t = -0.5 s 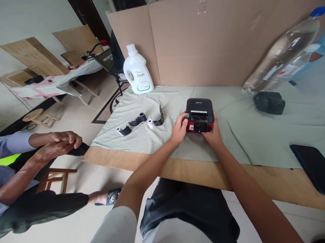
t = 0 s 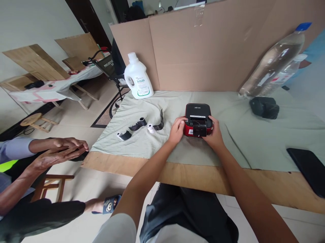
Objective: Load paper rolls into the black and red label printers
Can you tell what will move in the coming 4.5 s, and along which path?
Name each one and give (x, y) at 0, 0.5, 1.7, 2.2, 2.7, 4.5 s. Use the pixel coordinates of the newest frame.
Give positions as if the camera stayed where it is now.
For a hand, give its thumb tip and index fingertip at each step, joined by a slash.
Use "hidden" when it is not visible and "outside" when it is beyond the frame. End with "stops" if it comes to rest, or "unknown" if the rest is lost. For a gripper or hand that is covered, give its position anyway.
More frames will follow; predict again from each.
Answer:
red and black label printer: (198, 120) (198, 121) (198, 116) (194, 119) (199, 113) (195, 114)
paper roll with black strip: hidden hidden hidden (181, 103) (136, 110) (138, 115)
paper roll with black strip: (154, 127) (154, 127) (154, 127) (154, 127) (154, 127) (169, 121)
left hand: (182, 120)/(187, 120) (184, 122)/(187, 121) (183, 121)/(188, 119) (183, 120)/(188, 119) (188, 121)/(192, 119) (180, 124)/(169, 109)
right hand: (199, 132)/(207, 116) (200, 132)/(207, 115) (197, 118)/(194, 117) (182, 105)/(181, 100) (141, 113)/(140, 109) unknown

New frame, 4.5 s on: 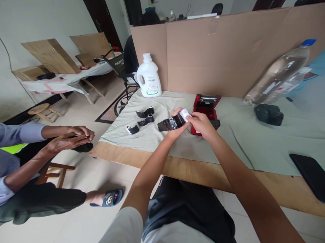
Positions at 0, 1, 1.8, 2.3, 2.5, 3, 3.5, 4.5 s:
red and black label printer: (206, 113) (206, 113) (206, 118) (206, 117) (206, 117) (206, 119) stops
paper roll with black strip: (179, 118) (205, 119) (208, 127) hidden hidden hidden hidden hidden
left hand: (190, 121)/(181, 107) (203, 130)/(206, 126) (203, 134)/(207, 133) (204, 132)/(211, 131) (205, 134)/(211, 133) (200, 126)/(195, 115) (196, 123)/(196, 116) (198, 123)/(197, 113)

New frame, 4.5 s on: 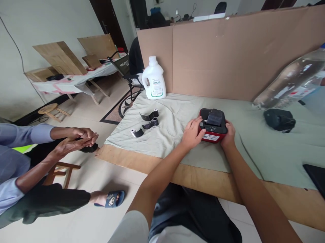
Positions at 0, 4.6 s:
red and black label printer: (213, 126) (159, 100)
left hand: (204, 129)/(204, 118) (149, 94)/(150, 94)
right hand: (226, 123)/(223, 120) (166, 106)/(170, 99)

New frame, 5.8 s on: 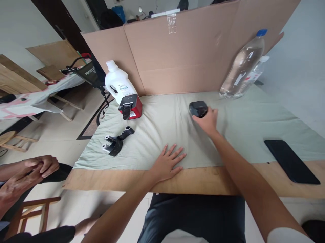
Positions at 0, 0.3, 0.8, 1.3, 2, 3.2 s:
small black label printer: (198, 109) (184, 120) stops
right hand: (193, 117)/(204, 109) (179, 125)/(190, 118) (177, 129)/(190, 120) (177, 129)/(191, 119) (176, 128)/(190, 115) (176, 128)/(189, 114)

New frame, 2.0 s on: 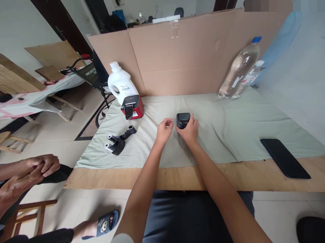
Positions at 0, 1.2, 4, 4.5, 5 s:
small black label printer: (183, 121) (183, 120) (178, 125) stops
paper roll with black strip: (115, 142) (115, 142) (115, 142) (115, 142) (105, 134)
small paper roll with dark strip: hidden hidden (157, 119) (134, 140) (135, 141)
left hand: (172, 123)/(173, 121) (177, 121)/(176, 122) (157, 123)/(155, 117) (129, 138)/(124, 134) (106, 134)/(108, 128)

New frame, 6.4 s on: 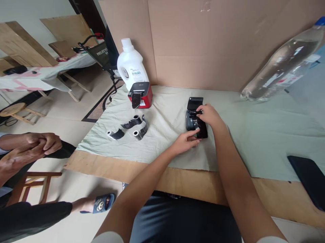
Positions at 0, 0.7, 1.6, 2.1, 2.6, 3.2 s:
right hand: (198, 115)/(195, 112) (200, 106)/(201, 97) (194, 116)/(195, 110) (195, 118)/(196, 110) (192, 120)/(194, 111) (193, 120)/(195, 112)

